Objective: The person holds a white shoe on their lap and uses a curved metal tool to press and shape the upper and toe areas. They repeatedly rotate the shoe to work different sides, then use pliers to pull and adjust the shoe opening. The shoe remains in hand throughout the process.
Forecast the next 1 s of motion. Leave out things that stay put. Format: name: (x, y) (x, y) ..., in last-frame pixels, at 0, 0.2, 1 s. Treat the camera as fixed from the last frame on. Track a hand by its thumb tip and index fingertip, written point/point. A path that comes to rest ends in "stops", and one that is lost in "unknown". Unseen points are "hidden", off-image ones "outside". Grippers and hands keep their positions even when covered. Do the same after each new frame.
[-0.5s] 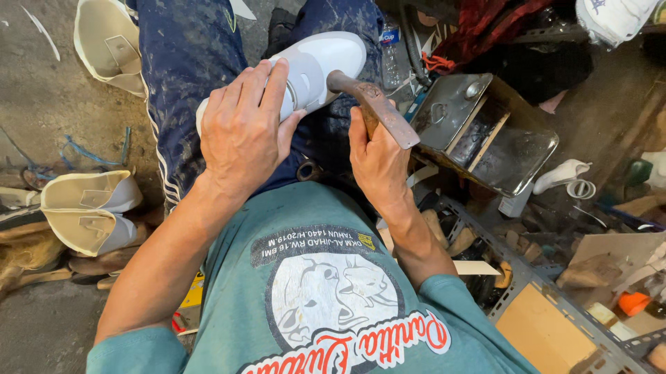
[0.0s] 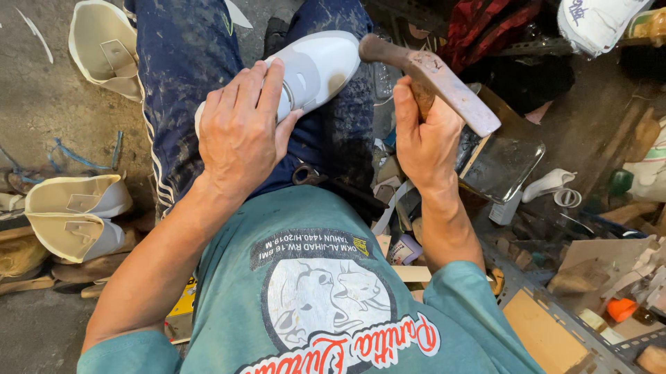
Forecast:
metal cobbler's hammer: (425, 80) (371, 56) (404, 62)
right hand: (397, 100)/(399, 90) (358, 73)/(363, 61) (389, 73)/(395, 65)

